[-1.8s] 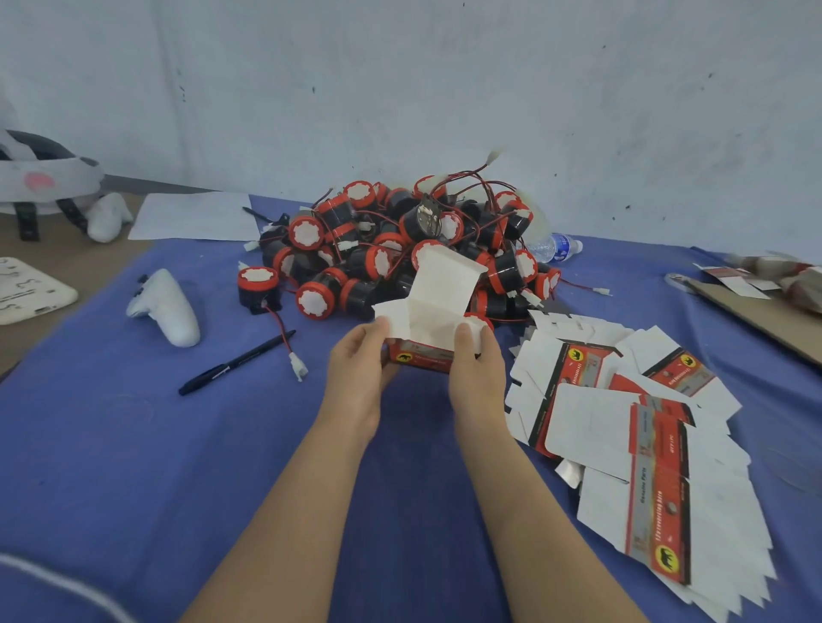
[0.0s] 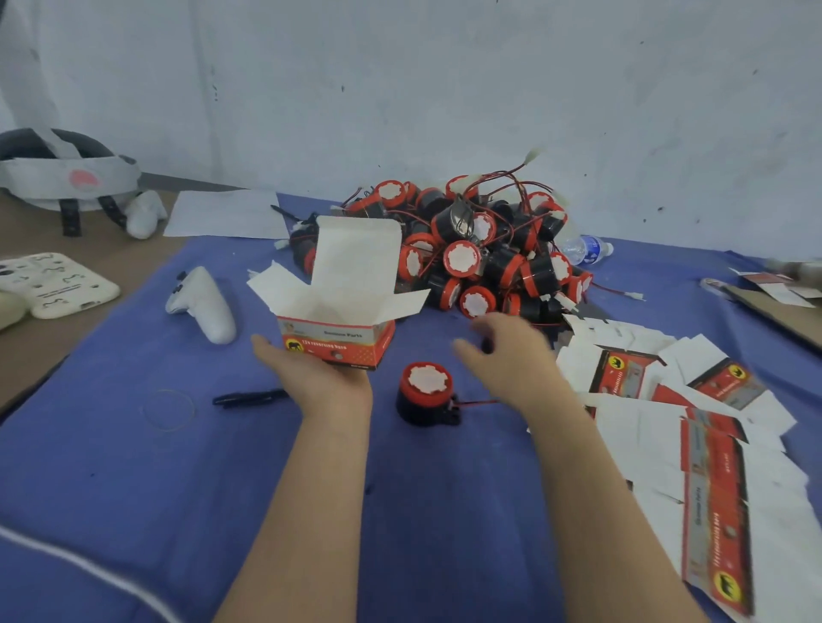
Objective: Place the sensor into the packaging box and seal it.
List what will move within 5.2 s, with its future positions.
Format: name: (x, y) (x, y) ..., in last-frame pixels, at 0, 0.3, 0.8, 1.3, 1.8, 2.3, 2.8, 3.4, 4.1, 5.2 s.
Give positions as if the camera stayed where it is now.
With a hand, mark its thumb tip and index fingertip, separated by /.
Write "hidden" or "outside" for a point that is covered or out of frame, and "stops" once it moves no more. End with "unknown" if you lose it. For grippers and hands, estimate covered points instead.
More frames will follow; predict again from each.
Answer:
red and white packaging box: (337, 324) (384, 329) (419, 356) (429, 345) (434, 346) (447, 357) (441, 354) (441, 357) (450, 360) (454, 362)
red and black wired sensor: (425, 392) (432, 384) (432, 334) (437, 335) (441, 352) (433, 358) (432, 357) (428, 358) (435, 358) (436, 359)
left hand: (263, 331)/(302, 294) (296, 311)/(354, 306) (394, 353)/(415, 340) (409, 325)/(431, 331) (415, 334)/(432, 342) (450, 353)/(426, 337) (450, 354)/(421, 337) (444, 353)/(421, 338) (448, 354)/(424, 333) (449, 357)/(426, 339)
right hand: (454, 339)/(469, 322) (423, 404)/(429, 367) (429, 350)/(438, 294) (428, 354)/(438, 319) (421, 353)/(444, 335) (496, 328)/(478, 310) (468, 358)/(455, 361) (459, 364)/(459, 372) (490, 339)/(475, 322) (486, 339)/(474, 349)

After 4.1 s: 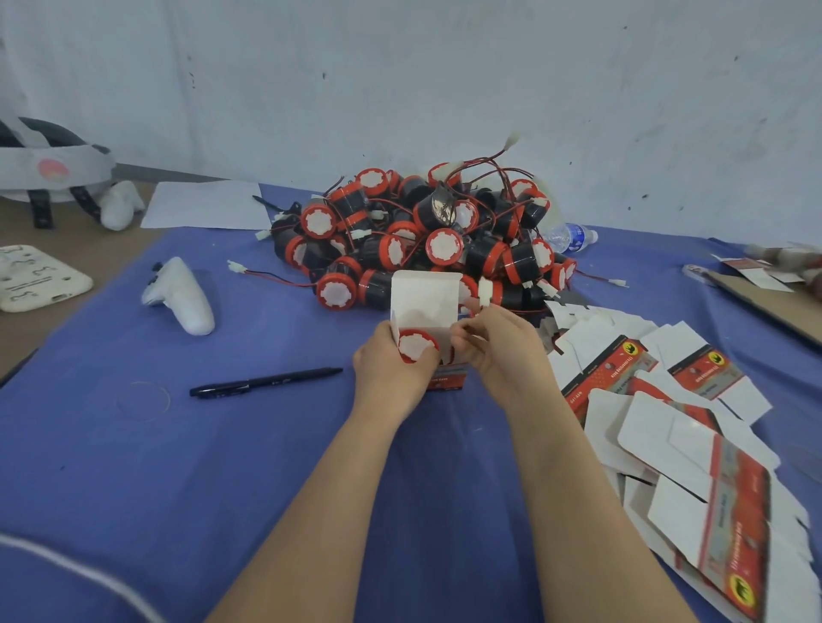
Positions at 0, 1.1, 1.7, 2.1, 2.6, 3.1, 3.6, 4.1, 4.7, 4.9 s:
left hand: (429, 341)/(405, 320) (430, 344)/(408, 326) (431, 343)/(408, 325) (433, 341)/(408, 326) (434, 343)/(405, 325) (432, 343)/(405, 326) (443, 341)/(404, 330) stops
right hand: (470, 325)/(455, 308) (466, 325)/(454, 335) (491, 333)/(468, 327) (464, 338)/(447, 334) (447, 338)/(451, 349) (459, 325)/(455, 301) (458, 326)/(447, 323) (477, 355)/(454, 359) (515, 305)/(508, 305) (467, 321)/(458, 325)

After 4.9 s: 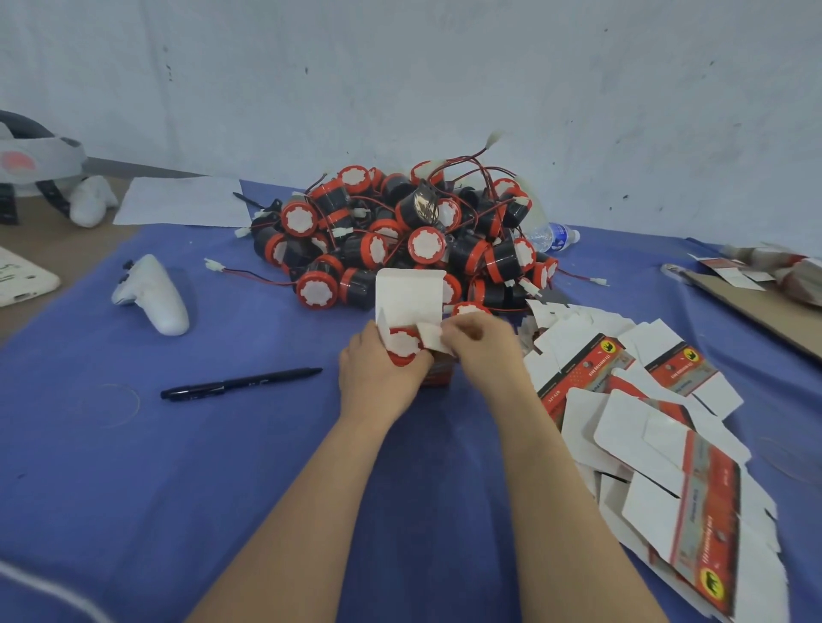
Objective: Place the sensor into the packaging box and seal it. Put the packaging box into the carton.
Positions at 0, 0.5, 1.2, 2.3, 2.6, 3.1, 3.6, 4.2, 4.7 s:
red and white packaging box: (420, 343) (415, 351) (412, 347) (408, 343) (409, 344) (404, 336) outside hidden hidden
red and white packaging box: (705, 511) (705, 511) (705, 511) (705, 511) (705, 511) (705, 511) (705, 511) (705, 511) (677, 503)
left hand: (426, 342)/(397, 326) (390, 332)/(403, 309) (381, 326)/(400, 313) (366, 328)/(396, 320) (376, 319)/(394, 320) (376, 321)/(376, 318) outside unknown
right hand: (448, 320)/(439, 324) (423, 338)/(435, 308) (430, 337)/(428, 313) (428, 335)/(424, 317) (437, 322)/(424, 325) (432, 333)/(430, 313) outside unknown

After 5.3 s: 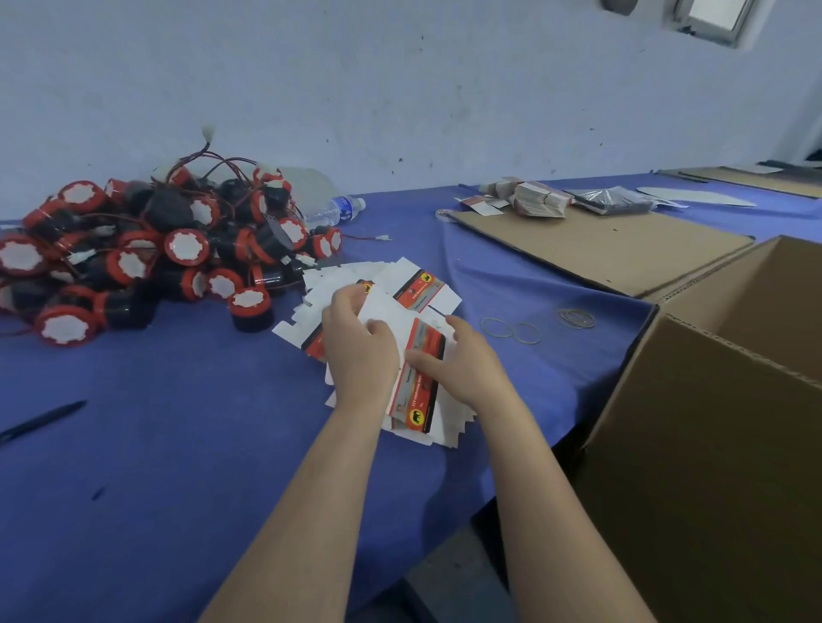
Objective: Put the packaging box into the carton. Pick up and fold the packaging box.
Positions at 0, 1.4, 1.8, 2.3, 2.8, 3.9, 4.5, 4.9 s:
red and white packaging box: (414, 369) (148, 306) (155, 313) (119, 335) (113, 335) (121, 337) (140, 328) (141, 336)
left hand: (366, 321)/(361, 283) (59, 308)/(126, 300) (122, 304)/(165, 304) (95, 308)/(152, 299) (109, 322)/(141, 299) (101, 314)/(159, 308) (104, 297)/(144, 328) (114, 314)/(146, 321)
right hand: (406, 346)/(444, 312) (151, 315)/(191, 294) (146, 319)/(195, 295) (122, 339)/(141, 323) (106, 342)/(164, 281) (126, 364)/(166, 317) (157, 304)/(171, 280) (179, 285)/(156, 291)

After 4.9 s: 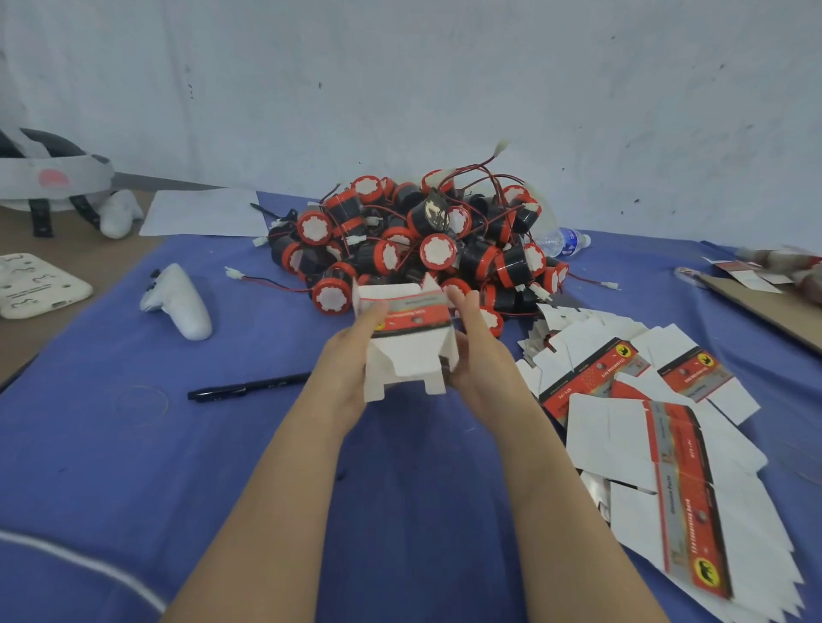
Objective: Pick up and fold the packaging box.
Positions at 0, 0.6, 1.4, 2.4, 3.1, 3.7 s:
red and white packaging box: (408, 331) (376, 333) (378, 338) (398, 293) (423, 337) (425, 343)
left hand: (391, 303)/(406, 315) (353, 303)/(380, 311) (337, 281)/(374, 296) (436, 317)/(359, 266) (391, 323)/(405, 299) (390, 275)/(413, 258)
right hand: (452, 292)/(425, 290) (405, 374)/(400, 298) (389, 367)/(400, 314) (458, 285)/(439, 273) (434, 333)/(433, 285) (435, 323)/(431, 296)

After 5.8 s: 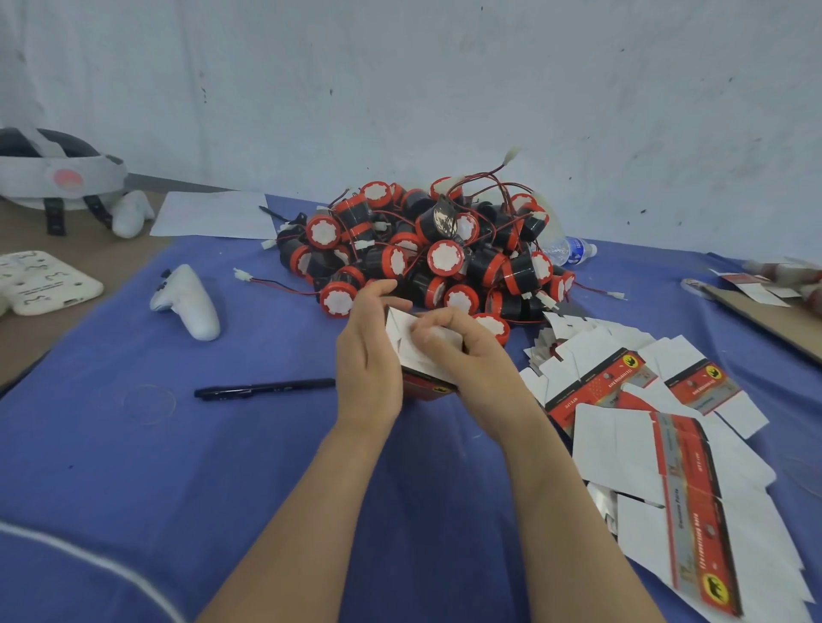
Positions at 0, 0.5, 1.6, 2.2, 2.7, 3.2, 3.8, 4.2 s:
red and white packaging box: (423, 356) (413, 355) (420, 327) (410, 339) (383, 328) (381, 320) (408, 348) (394, 343)
left hand: (370, 299)/(402, 283) (341, 290)/(380, 279) (404, 292)/(407, 293) (407, 294)/(393, 293) (349, 271)/(370, 281) (320, 276)/(381, 276) (391, 292)/(410, 309) (355, 281)/(413, 297)
right hand: (408, 326)/(403, 320) (405, 328)/(397, 325) (461, 299)/(440, 318) (420, 335)/(404, 338) (419, 344)/(421, 332) (440, 301)/(425, 301) (451, 322)/(429, 327) (417, 338)/(406, 363)

